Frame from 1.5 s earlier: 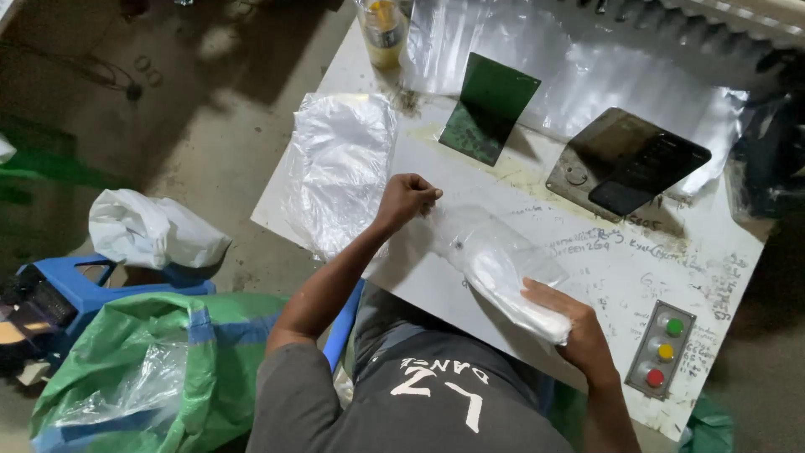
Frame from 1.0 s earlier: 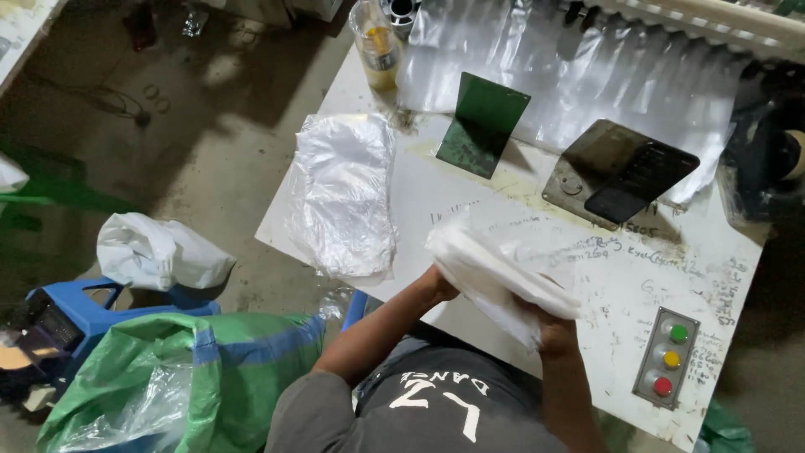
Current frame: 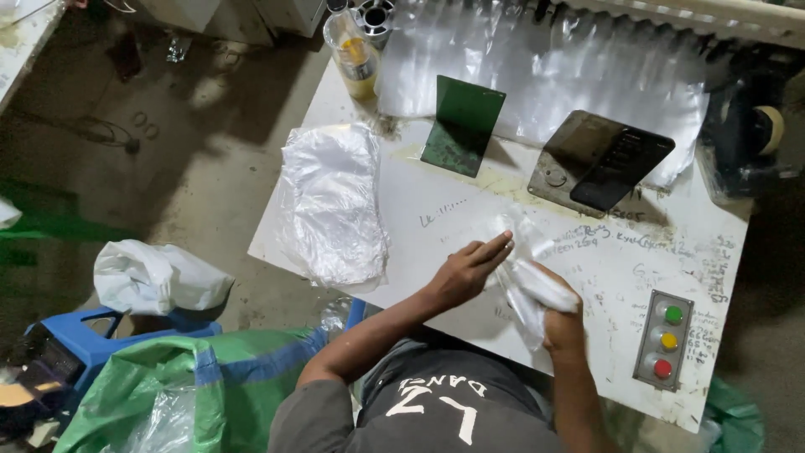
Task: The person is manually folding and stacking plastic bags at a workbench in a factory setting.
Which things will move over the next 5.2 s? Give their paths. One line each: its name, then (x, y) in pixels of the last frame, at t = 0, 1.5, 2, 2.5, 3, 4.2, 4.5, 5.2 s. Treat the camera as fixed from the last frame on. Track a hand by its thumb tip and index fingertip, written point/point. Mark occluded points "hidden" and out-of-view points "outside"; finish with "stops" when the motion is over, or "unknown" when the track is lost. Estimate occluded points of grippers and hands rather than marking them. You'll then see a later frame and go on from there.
folded bundle of plastic bags: (531, 279) (500, 263) (492, 306) (480, 316) (476, 231) (482, 256) (541, 314) hidden
clear plastic wrapper bag: (528, 258) (507, 258) (495, 299) (480, 310) (476, 231) (482, 256) (541, 314) hidden
left hand: (490, 257)/(510, 247) (481, 274)/(484, 244) (509, 270)/(510, 259) (494, 273)/(481, 269) (469, 259)/(468, 244) (512, 275)/(513, 272) (528, 251)/(528, 248) (511, 260)/(513, 251)
right hand: (524, 293)/(532, 267) (500, 252)/(533, 223) (532, 266)/(530, 262) (511, 269)/(510, 283) outside/(795, 171) (523, 269)/(522, 285) (551, 313)/(562, 309) (747, 412)/(754, 415)

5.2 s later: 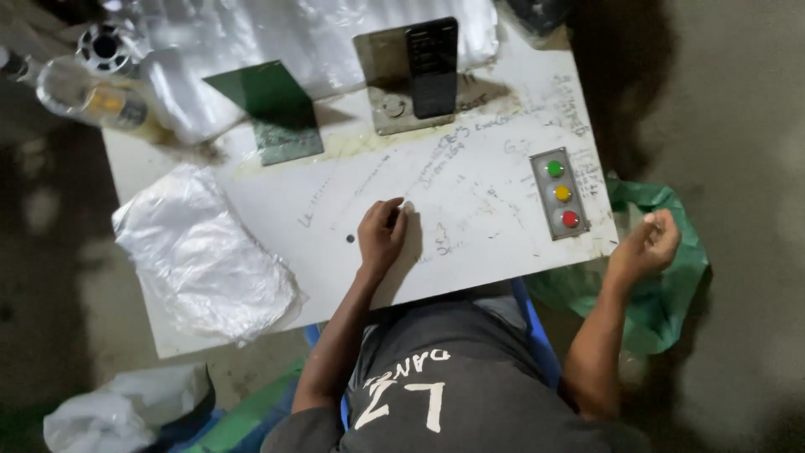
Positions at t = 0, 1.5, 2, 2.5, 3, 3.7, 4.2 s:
stack of translucent plastic bags: (226, 57) (226, 57) (226, 57) (218, 38) (112, 83) (388, 244) (350, 137)
stack of translucent plastic bags: (402, 15) (402, 15) (402, 15) (400, 1) (517, 93) (503, 144) (503, 144)
left hand: (404, 210)/(402, 200) (152, 90)/(214, 108) (162, 92)/(223, 103) (226, 51)/(227, 70) (208, 138)/(144, 121) (342, 237)/(354, 232) (349, 196)/(342, 182)
right hand: (654, 217)/(662, 215) (502, 101)/(527, 86) outside (435, 12)/(457, 3) (537, 154)/(522, 131) (474, 193)/(430, 209) (403, 177)/(413, 130)

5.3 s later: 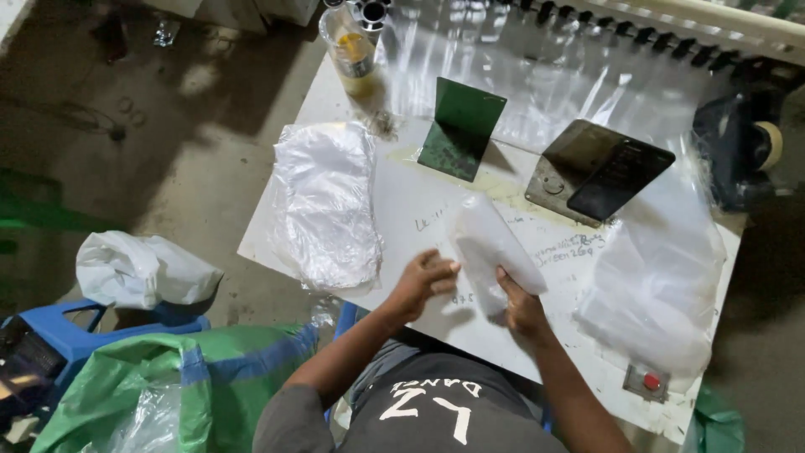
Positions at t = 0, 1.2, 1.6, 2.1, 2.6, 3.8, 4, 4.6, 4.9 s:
stack of translucent plastic bags: (496, 252) (523, 297) (550, 305) (525, 303) (478, 293) (459, 259) (442, 262) (462, 215) (451, 217)
clear plastic wrapper bag: hidden (387, 199) (496, 259) (502, 263) (491, 266) (477, 261) (456, 263) (462, 214) (451, 217)
left hand: (460, 264)/(436, 251) (412, 239)/(422, 229) (445, 222)/(482, 245) (439, 238)/(436, 240) (474, 273)/(463, 269) (511, 331)/(513, 325) (437, 249)/(441, 223) (430, 217)/(430, 188) (432, 217)/(429, 191)
right hand: (509, 272)/(503, 259) (532, 313)/(535, 300) (564, 342)/(573, 305) (532, 326)/(526, 298) (496, 297)/(502, 286) (487, 237)/(487, 223) (452, 252)/(449, 223) (405, 219)/(422, 180) (486, 252)/(492, 218)

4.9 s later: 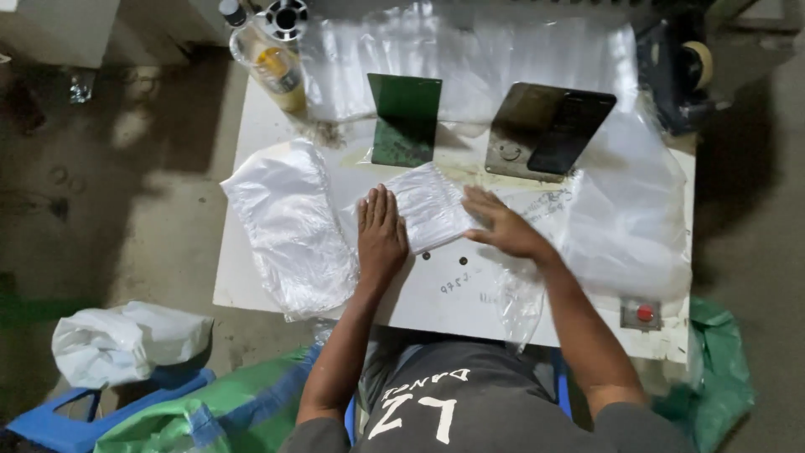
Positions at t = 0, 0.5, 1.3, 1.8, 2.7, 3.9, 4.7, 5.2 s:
stack of translucent plastic bags: (421, 211) (418, 214) (418, 214) (418, 214) (418, 214) hidden (447, 291) (464, 299)
stack of translucent plastic bags: (629, 214) (624, 214) (542, 294) (499, 374) (466, 288) (420, 226) (451, 267) (475, 280)
left hand: (403, 217)/(393, 192) (516, 312)/(518, 297) (513, 313)/(502, 291) (455, 358)/(472, 369) (402, 266)/(431, 273) (407, 231)/(375, 207) (375, 263)/(364, 249) (310, 258)/(313, 264)
right hand: (465, 238)/(462, 202) (622, 199)/(673, 168) (558, 316)/(576, 285) (496, 370)/(447, 352) (507, 267)/(503, 266) (431, 215)/(461, 173) (445, 279)/(448, 250) (480, 289)/(471, 263)

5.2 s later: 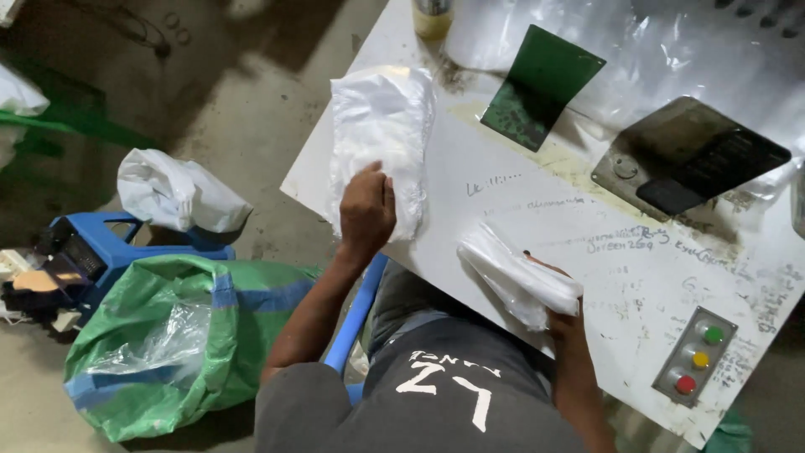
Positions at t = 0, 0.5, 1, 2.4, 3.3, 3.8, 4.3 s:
stack of translucent plastic bags: (506, 283) (671, 347) (569, 316) (569, 258) (553, 257) (563, 243) (527, 286)
stack of translucent plastic bags: (526, 271) (709, 346) (592, 308) (597, 255) (551, 258) (561, 243) (526, 286)
clear plastic wrapper bag: (380, 151) (568, 276) (573, 263) (574, 251) (557, 256) (567, 245) (536, 266)
left hand: (390, 178)/(388, 186) (530, 240)/(538, 247) (524, 218)/(520, 219) (547, 254)/(546, 256) (539, 307)/(551, 271) (528, 238)/(544, 211) (520, 256)/(525, 244)
right hand: (526, 281)/(528, 254) (624, 362)/(634, 336) (588, 326)/(606, 292) (572, 290)/(578, 273) (639, 252)/(638, 236) (506, 233)/(542, 197) (536, 271)/(543, 249)

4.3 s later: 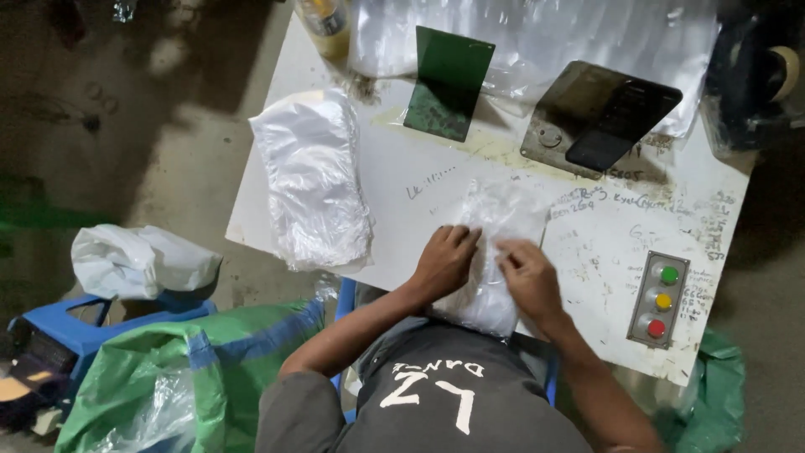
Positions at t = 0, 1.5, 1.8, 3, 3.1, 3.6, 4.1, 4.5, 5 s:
stack of translucent plastic bags: (488, 279) (451, 228) (470, 225) outside outside hidden hidden hidden hidden
stack of translucent plastic bags: (488, 279) (451, 228) (470, 225) outside outside hidden hidden hidden hidden
clear plastic wrapper bag: (493, 258) (451, 228) (470, 225) outside outside hidden hidden hidden hidden
stack of translucent plastic bags: (623, 44) (623, 44) (623, 44) (623, 44) (623, 44) (623, 44) (623, 44) (623, 44) (596, 49)
left hand: (476, 251)/(478, 239) (457, 254)/(453, 243) (487, 256)/(484, 247) (520, 270)/(519, 267) (521, 269)/(520, 267) (518, 272)/(512, 270) (384, 126)/(376, 116) (332, 51)/(355, 78) (414, 21)/(398, 39)
right hand: (494, 263)/(494, 240) outside/(801, 117) (748, 174)/(747, 176) outside (743, 439)/(770, 444) (678, 293)/(679, 287) (645, 196)/(643, 184) (703, 97)/(702, 104) (609, 75)/(642, 63)

